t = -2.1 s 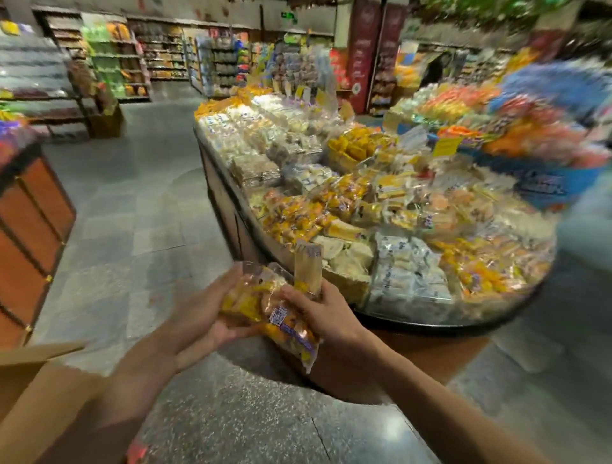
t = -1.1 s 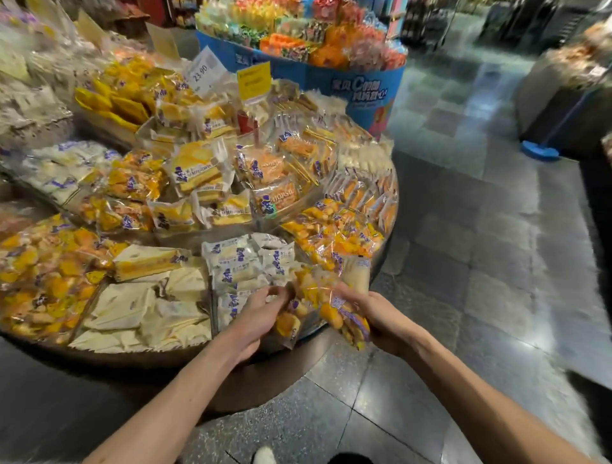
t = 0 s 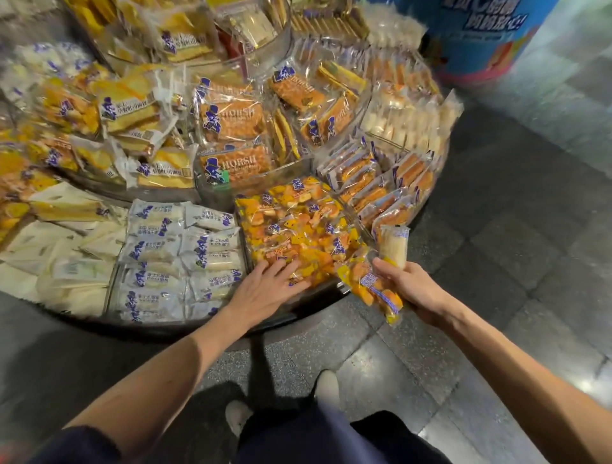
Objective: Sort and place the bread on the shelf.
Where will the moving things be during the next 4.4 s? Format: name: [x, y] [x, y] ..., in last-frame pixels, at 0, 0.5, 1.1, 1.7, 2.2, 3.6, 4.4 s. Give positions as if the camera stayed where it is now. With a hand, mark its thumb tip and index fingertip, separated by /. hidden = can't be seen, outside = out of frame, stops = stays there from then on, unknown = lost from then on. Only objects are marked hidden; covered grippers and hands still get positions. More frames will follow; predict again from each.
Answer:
yellow packet of mini buns: [292, 260] [292, 274] [292, 274] [292, 274] [292, 274] hidden hidden
yellow packet of mini buns: [371, 284] [370, 293] [358, 296] [353, 243] [336, 227] [305, 219] [305, 219]
clear packet of white bread: [393, 246] [390, 250] [378, 249] [401, 221] [366, 194] [188, 257] [204, 261]
left hand: [264, 292]/[300, 282] [281, 291]/[313, 272] [341, 261]/[342, 272] [337, 236]/[344, 234] [334, 237]/[336, 213] [175, 259]/[172, 245] [191, 268]/[189, 254]
right hand: [372, 262]/[368, 275] [368, 267]/[363, 274] [355, 274]/[352, 268] [378, 236]/[375, 244] [347, 222]/[355, 211] [214, 264]/[215, 249] [226, 259]/[226, 247]

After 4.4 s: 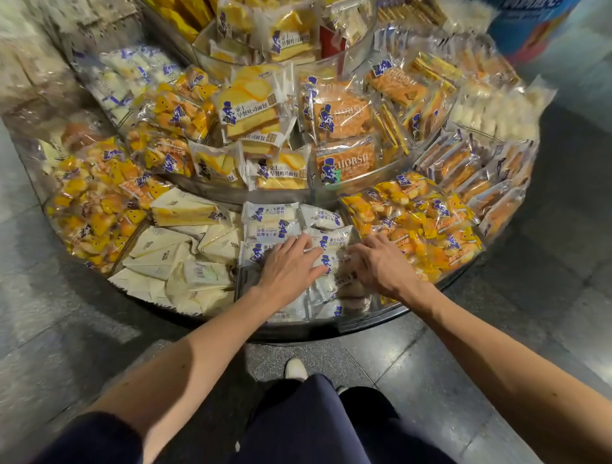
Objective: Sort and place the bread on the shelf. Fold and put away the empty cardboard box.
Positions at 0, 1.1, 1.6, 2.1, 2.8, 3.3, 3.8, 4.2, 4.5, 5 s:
left hand: [323, 269]/[314, 254] outside outside outside unknown
right hand: [353, 258]/[346, 247] outside outside outside unknown

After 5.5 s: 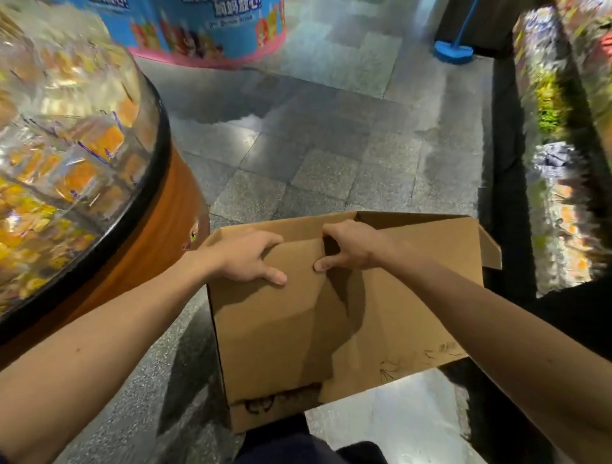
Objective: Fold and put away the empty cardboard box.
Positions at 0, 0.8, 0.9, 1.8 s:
empty cardboard box: [339, 306] [300, 102] [299, 100] [298, 112]
left hand: [290, 280]/[283, 260] [284, 131]/[280, 124] [286, 132]/[282, 127] [280, 147]/[279, 147]
right hand: [313, 267]/[326, 246] [301, 124]/[301, 121] [302, 127]/[302, 124] [299, 141]/[296, 140]

